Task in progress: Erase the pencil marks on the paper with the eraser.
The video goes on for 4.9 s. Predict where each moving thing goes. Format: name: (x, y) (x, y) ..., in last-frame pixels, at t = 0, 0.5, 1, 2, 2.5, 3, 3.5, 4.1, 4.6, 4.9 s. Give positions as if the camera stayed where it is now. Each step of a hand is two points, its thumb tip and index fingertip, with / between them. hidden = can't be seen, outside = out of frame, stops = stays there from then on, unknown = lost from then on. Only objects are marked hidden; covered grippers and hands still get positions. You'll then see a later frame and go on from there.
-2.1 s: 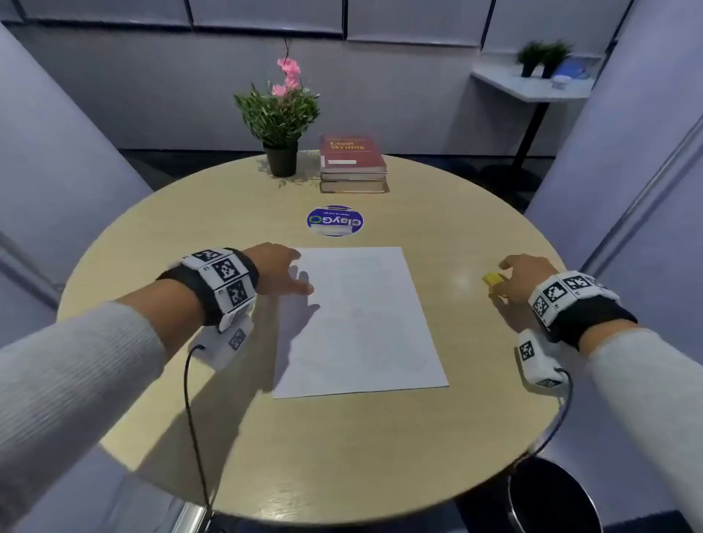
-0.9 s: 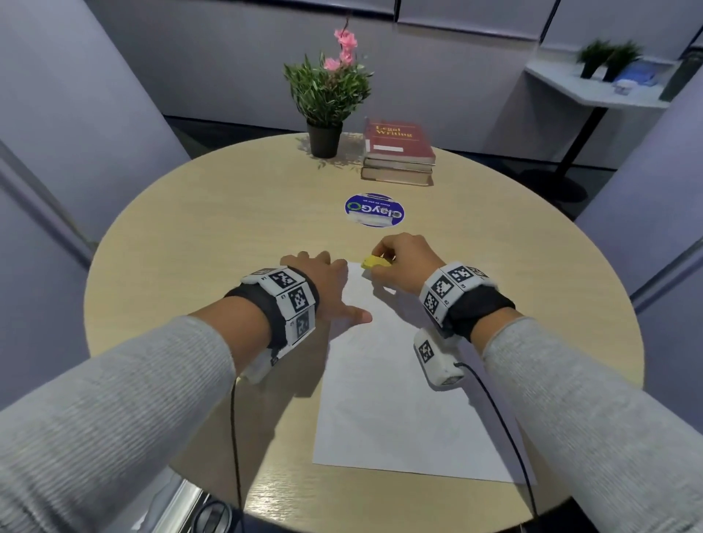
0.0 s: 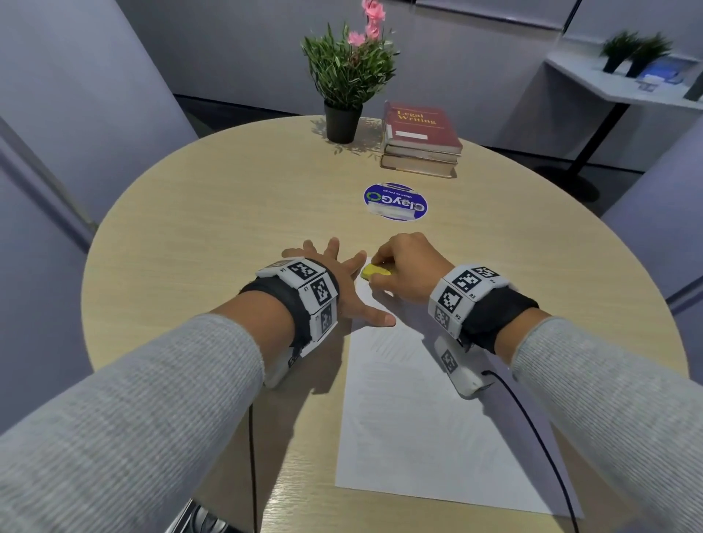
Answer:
small yellow eraser: (375, 271) (376, 275) (376, 278) (380, 274) (378, 271) (379, 275) (380, 275) (386, 277) stops
left hand: (397, 317)/(367, 248) (399, 317)/(366, 248) (397, 319)/(366, 248) (396, 323)/(371, 254) (397, 329)/(374, 263) (396, 330)/(372, 263) stops
right hand: (370, 272)/(376, 264) (371, 275)/(376, 264) (374, 275)/(380, 273) (375, 277)/(384, 279) (373, 270)/(381, 271) (370, 276)/(377, 275) (372, 275)/(381, 273) (379, 276)/(390, 278) (381, 278)/(393, 281) (380, 280)/(393, 286)

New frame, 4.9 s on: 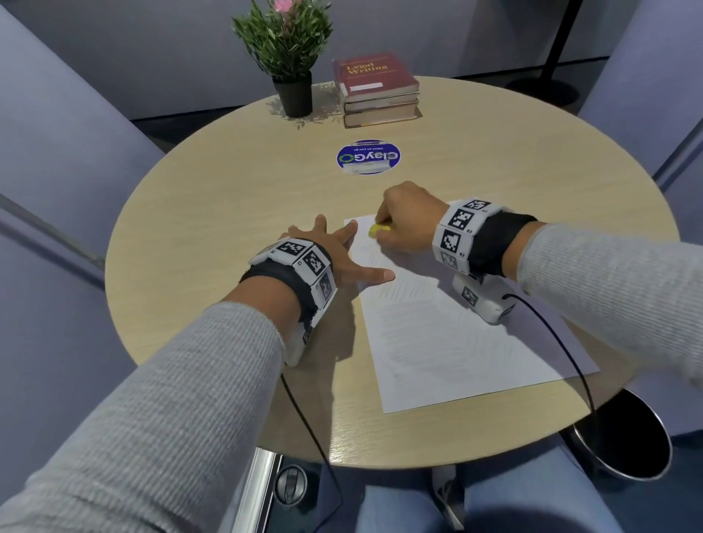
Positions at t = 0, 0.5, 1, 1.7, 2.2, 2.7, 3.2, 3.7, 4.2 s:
right hand: (372, 232)/(386, 235) (368, 236)/(374, 232) (366, 235)/(380, 238) (370, 232)/(379, 234) (363, 234)/(371, 235) (363, 235)/(368, 232) (379, 234)/(383, 231) (377, 236)/(381, 233) (368, 240)/(375, 238)

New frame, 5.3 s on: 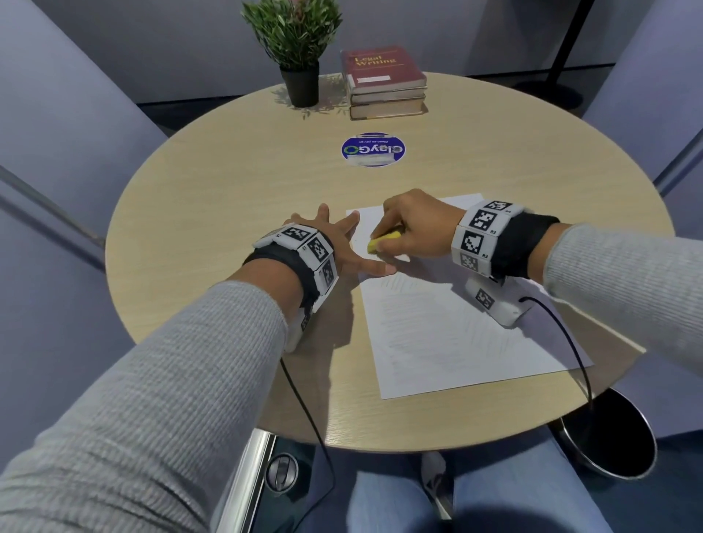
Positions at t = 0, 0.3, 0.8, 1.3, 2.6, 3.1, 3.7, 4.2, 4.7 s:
small yellow eraser: (381, 242) (384, 235) (381, 246) (383, 252) (391, 238) (395, 230) (398, 216) (396, 231) (401, 232)
left hand: (397, 268)/(360, 210) (398, 269)/(360, 210) (396, 270)/(360, 209) (394, 278)/(360, 210) (399, 277)/(373, 215) (400, 277)/(372, 216) (403, 279)/(374, 218) (410, 268)/(392, 210) (411, 269)/(388, 208)
right hand: (371, 241)/(372, 238) (374, 239)/(375, 233) (371, 249)/(368, 242) (375, 255)/(373, 250) (379, 243)/(377, 239) (384, 235)/(384, 232) (392, 217)/(392, 214) (388, 232)/(387, 229) (393, 233)/(392, 230)

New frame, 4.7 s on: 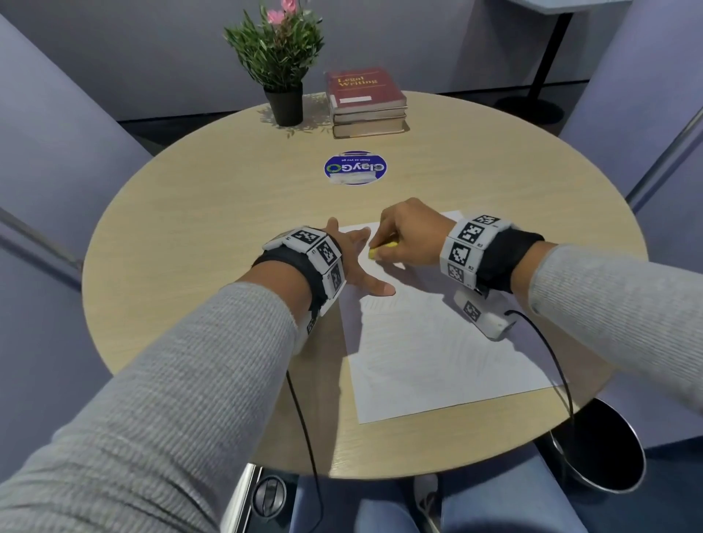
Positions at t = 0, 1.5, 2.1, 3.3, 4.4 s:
small yellow eraser: (381, 249) (378, 261) (375, 257) (369, 291) (374, 298)
left hand: (390, 287)/(369, 226) (392, 290)/(368, 225) (379, 310)/(359, 236) (373, 321)/(357, 235) (366, 328)/(357, 235)
right hand: (373, 251)/(373, 248) (367, 260)/(366, 258) (362, 262)/(362, 257) (359, 301)/(352, 296) (366, 312)/(363, 307)

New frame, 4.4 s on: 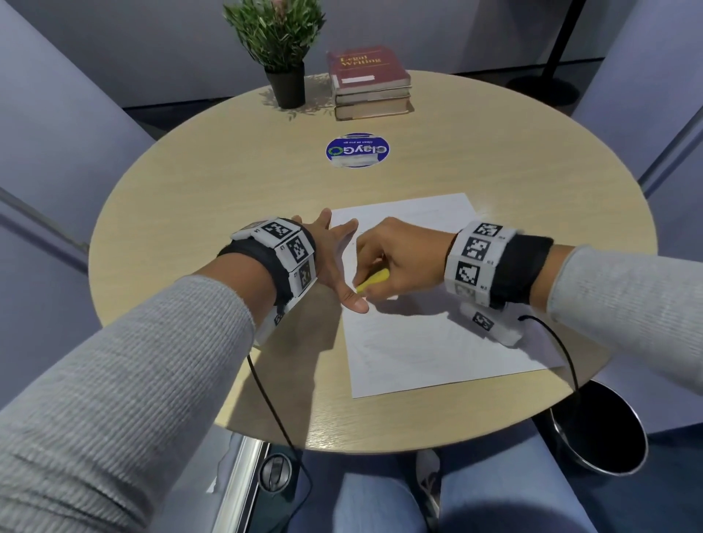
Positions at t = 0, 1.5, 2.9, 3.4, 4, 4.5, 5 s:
small yellow eraser: (372, 280) (394, 233) (395, 241) (399, 241) (392, 248) (386, 262) (386, 271)
left hand: (364, 310)/(357, 218) (373, 312)/(372, 235) (373, 305)/(375, 223) stops
right hand: (365, 294)/(362, 289) (384, 237)/(383, 233) (386, 243)/(391, 241) (388, 246)/(392, 244) (380, 255)/(381, 252) (373, 268)/(371, 264) (375, 276)/(372, 271)

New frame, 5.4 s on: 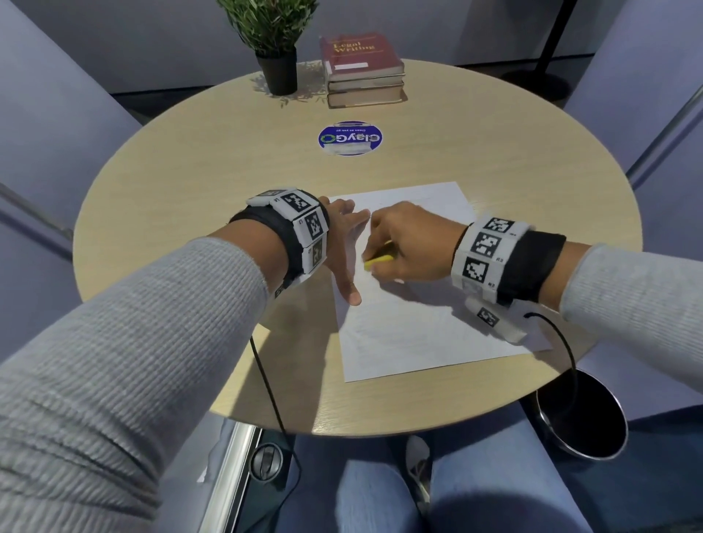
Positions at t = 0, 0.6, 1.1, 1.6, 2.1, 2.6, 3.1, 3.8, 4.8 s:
small yellow eraser: (378, 260) (380, 270) (384, 255) (379, 249) (376, 251) (389, 254) (385, 256) (392, 249) (400, 250)
left hand: (361, 294)/(369, 208) (362, 296)/(368, 207) (362, 296)/(368, 208) (360, 299)/(370, 211) (365, 306)/(376, 225) (389, 312)/(388, 220) (373, 304)/(388, 222) (390, 312)/(388, 218) (388, 306)/(383, 215)
right hand: (369, 268)/(365, 266) (370, 276)/(367, 274) (373, 261)/(374, 260) (369, 254)/(369, 254) (371, 256)/(364, 252) (386, 261)/(391, 257) (382, 263)/(382, 258) (385, 254)/(385, 250) (389, 256)/(393, 254)

